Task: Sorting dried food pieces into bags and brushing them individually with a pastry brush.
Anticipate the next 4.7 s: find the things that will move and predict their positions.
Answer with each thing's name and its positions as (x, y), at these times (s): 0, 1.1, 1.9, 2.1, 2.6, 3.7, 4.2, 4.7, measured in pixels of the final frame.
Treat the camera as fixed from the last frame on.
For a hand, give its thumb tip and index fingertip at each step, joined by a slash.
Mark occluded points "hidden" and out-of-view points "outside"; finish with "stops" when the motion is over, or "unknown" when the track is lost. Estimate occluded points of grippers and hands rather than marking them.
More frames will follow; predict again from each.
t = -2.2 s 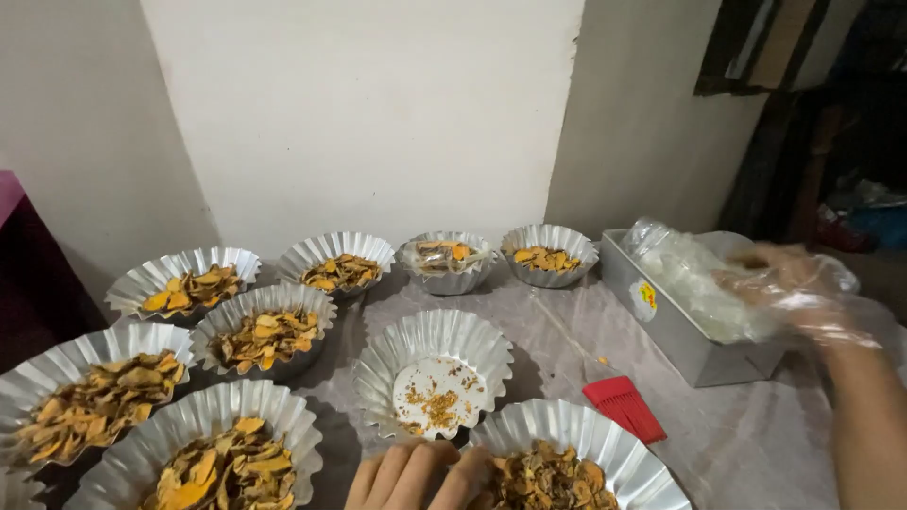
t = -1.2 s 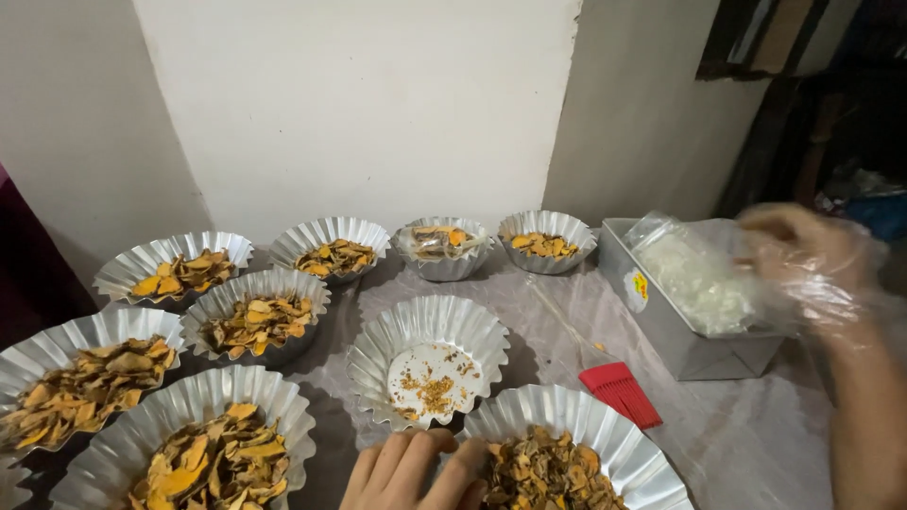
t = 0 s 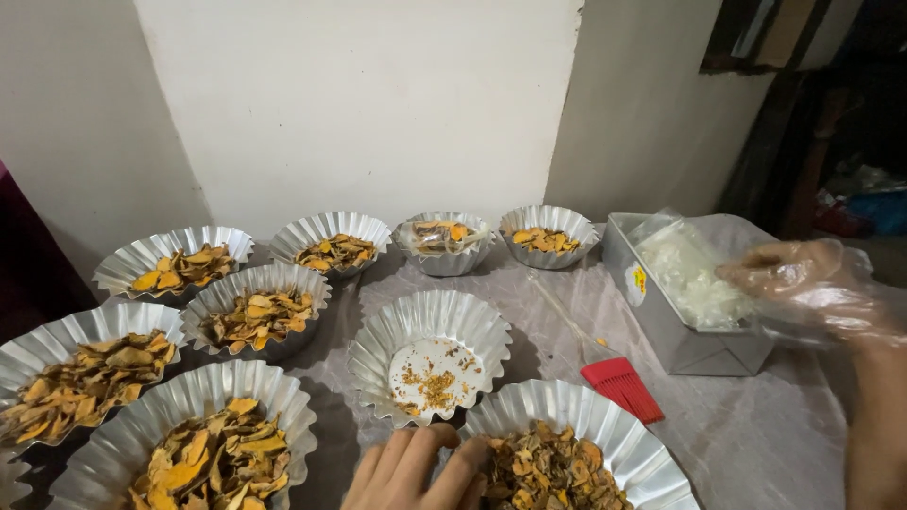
clear plastic bag: hidden (756, 192) (626, 194) (637, 186) (709, 178) (455, 231) (482, 239) (490, 230)
metal loaf pan of plastic bags: (686, 293) (706, 295) (733, 292) stops
left hand: (471, 465)/(483, 442) (534, 484)/(517, 437) (508, 151)/(642, 196) (491, 195)/(565, 228) (618, 358)/(608, 350) (463, 253)/(469, 238) (476, 263)/(488, 248) (484, 257)/(496, 244)
right hand: (722, 272)/(737, 276) (786, 217)/(795, 222) (688, 232)/(673, 221) (675, 224)/(666, 228) (687, 238)/(679, 240) (599, 374)/(576, 325) outside (807, 320)/(801, 274)

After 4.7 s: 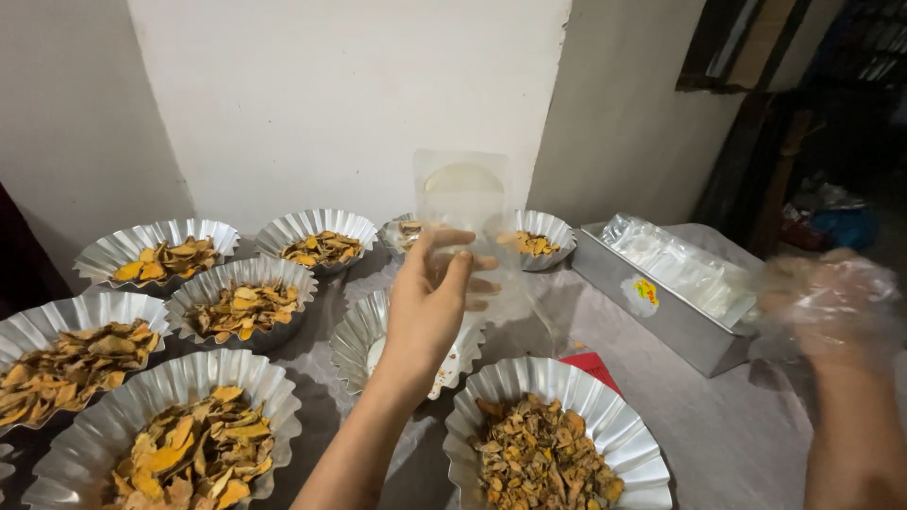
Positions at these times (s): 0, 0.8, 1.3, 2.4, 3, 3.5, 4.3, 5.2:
clear plastic bag: (468, 229) (479, 231) (452, 236) (485, 242) (482, 272) (486, 277) stops
left hand: (461, 256)/(473, 244) (474, 258)/(482, 243) (430, 240)/(463, 236) (455, 236)/(494, 211) (445, 238)/(488, 241) (455, 244)/(505, 256) (462, 247)/(505, 253) (457, 253)/(504, 261)
right hand: (768, 326)/(764, 282) (739, 287)/(763, 321) (741, 243)/(786, 209) (504, 340)/(498, 280) (507, 346)/(505, 295) (503, 350)/(503, 302) (508, 349)/(507, 300) (524, 350)/(514, 320)

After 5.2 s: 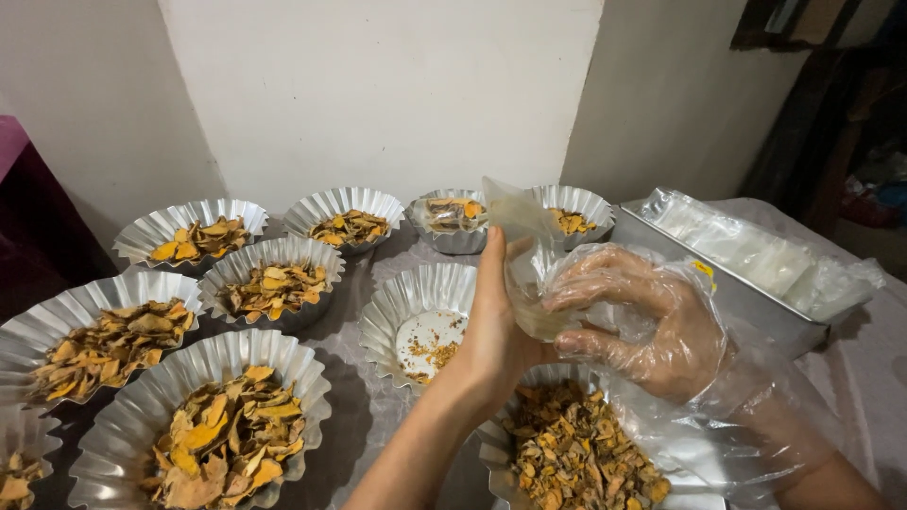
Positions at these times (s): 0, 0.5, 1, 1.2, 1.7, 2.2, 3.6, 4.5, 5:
clear plastic bag: (527, 259) (523, 264) (522, 247) (546, 225) (536, 228) (543, 221) (579, 263) (571, 267) (581, 265)
left hand: (490, 233)/(539, 241) (486, 234)/(554, 248) (524, 237)/(534, 252) (584, 260)/(528, 237) (609, 280)/(521, 231) (623, 304)/(574, 274) (534, 312)/(540, 325) (506, 241)/(496, 192) (503, 247)/(514, 224)
right hand: (563, 339)/(552, 306) (574, 329)/(565, 297) (574, 337)/(562, 304) (586, 340)/(570, 306) (631, 320)/(603, 296) (649, 296)/(628, 291) (582, 285)/(556, 299) (650, 276)/(586, 222) (623, 296)/(586, 229)

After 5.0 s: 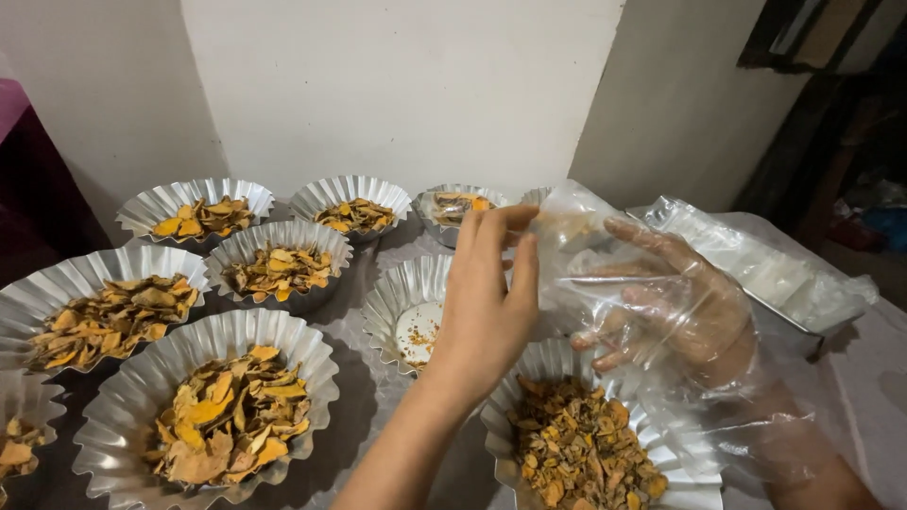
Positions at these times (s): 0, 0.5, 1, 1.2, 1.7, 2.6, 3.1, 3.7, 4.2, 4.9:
clear plastic bag: (602, 262) (598, 266) (595, 258) (556, 283) (471, 233) (483, 328) (497, 331) (474, 329) (473, 333) (498, 344)
small dried orange food pieces: (584, 443) (584, 443) (584, 443) (584, 443) (584, 443) (584, 443) (584, 443) (586, 410) (619, 401) (614, 330)
fluted metal tin: (599, 431) (599, 431) (599, 431) (599, 431) (599, 431) (627, 405) (633, 417) stops
left hand: (527, 240)/(537, 218) (520, 237)/(531, 256) (591, 297)/(549, 192) (640, 395)/(685, 263) (563, 270)/(575, 194) (574, 380)/(560, 300) (614, 397)/(584, 302) (565, 355)/(551, 298) (578, 377)/(563, 303) (619, 374)/(578, 286)
right hand: (643, 295)/(607, 228) (682, 306)/(599, 243) (647, 278)/(627, 233) (637, 287)/(615, 240) (638, 340)/(586, 326) (632, 390)/(605, 360) (606, 328)/(607, 285) (581, 444)/(567, 353) (607, 402)/(592, 370) (655, 343)/(630, 346)

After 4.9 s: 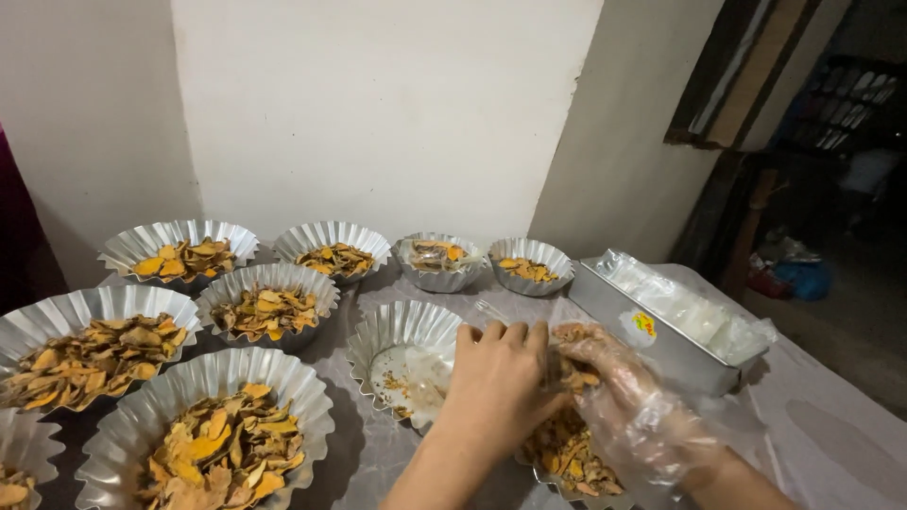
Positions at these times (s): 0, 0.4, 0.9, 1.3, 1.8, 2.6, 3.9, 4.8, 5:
clear plastic bag: (475, 375) (493, 371) (507, 367) (520, 363) (531, 317) (513, 390) (530, 374) (541, 334) (537, 323)
small dried orange food pieces: (574, 361) (580, 353) (586, 350) (592, 349) (555, 342) (642, 373) (594, 361) (566, 334) (560, 328)
left hand: (579, 399)/(543, 322) (591, 380)/(548, 326) (613, 389)/(572, 313) (617, 366)/(565, 293) (575, 309)/(526, 250) (595, 417)/(559, 349) (612, 373)/(564, 313) (586, 328)/(542, 268) (581, 317)/(547, 269)
right hand: (608, 376)/(587, 379) (587, 380)/(588, 333) (595, 317)/(569, 295) (663, 277)/(578, 269) (554, 466)/(526, 388) (608, 385)/(593, 366) (631, 285)/(576, 269) (535, 454)/(520, 382) (535, 438)/(532, 429)

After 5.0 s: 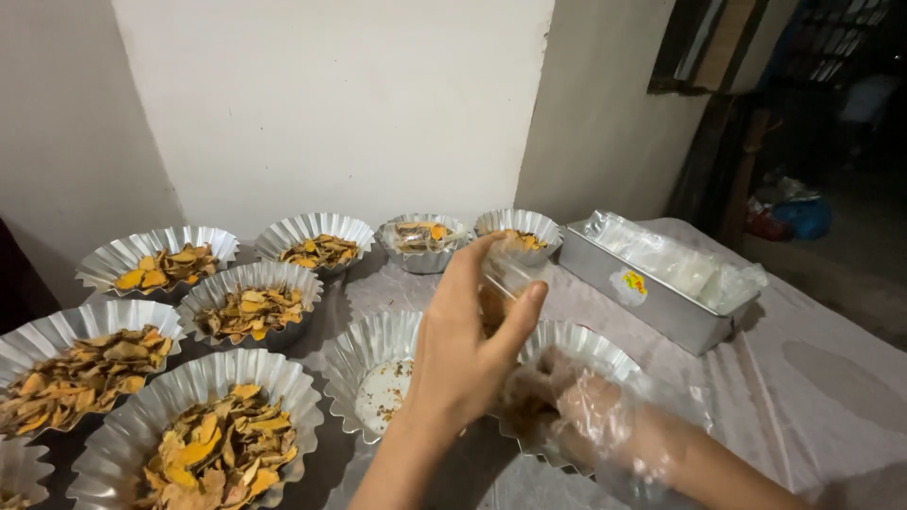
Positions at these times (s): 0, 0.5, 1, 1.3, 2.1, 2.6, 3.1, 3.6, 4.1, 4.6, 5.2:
clear plastic bag: (499, 297) (547, 345) (557, 340) (555, 334) (584, 360) (587, 352) (572, 341) (555, 333) (471, 285) (483, 288) (512, 306)
small dried orange food pieces: (493, 305) (544, 353) (551, 348) (546, 343) (588, 363) (587, 356) (572, 341) (555, 333) (470, 289) (479, 295) (509, 312)
left hand: (538, 287)/(508, 241) (625, 398)/(593, 290) (634, 378)/(583, 283) (629, 356)/(584, 262) (641, 378)/(622, 299) (631, 371)/(619, 294) (621, 350)/(604, 280) (608, 336)/(587, 267) (523, 264)/(482, 201) (524, 273)/(493, 217) (562, 302)/(538, 239)
right hand: (520, 410)/(517, 402) (621, 356)/(603, 328) (618, 309)/(600, 292) (618, 304)/(590, 290) (619, 317)/(615, 334) (603, 315)/(610, 317) (619, 280)/(613, 264) (608, 314)/(587, 285) (606, 394)/(596, 352) (556, 449)/(526, 390) (531, 437)/(532, 418)

